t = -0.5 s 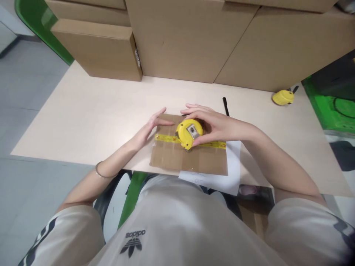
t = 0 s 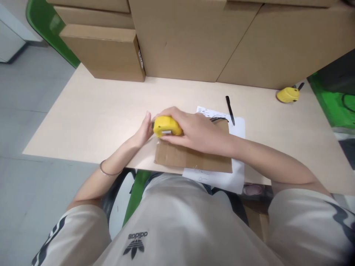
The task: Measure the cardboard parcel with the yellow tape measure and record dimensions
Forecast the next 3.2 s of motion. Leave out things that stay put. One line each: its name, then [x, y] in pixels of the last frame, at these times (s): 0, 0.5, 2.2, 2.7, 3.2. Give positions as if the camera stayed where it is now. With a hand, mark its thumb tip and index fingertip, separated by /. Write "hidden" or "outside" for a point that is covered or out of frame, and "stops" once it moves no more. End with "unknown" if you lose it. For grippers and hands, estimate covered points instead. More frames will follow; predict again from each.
yellow tape measure with black wrist strap: [167, 127] [254, 133] hidden [216, 134] [249, 129]
left hand: [147, 111]/[174, 122] [168, 135]/[175, 124] [196, 181]/[212, 167] [199, 182]/[205, 161] [161, 127]/[168, 122]
right hand: [162, 137]/[159, 119] [242, 142]/[243, 131] unknown

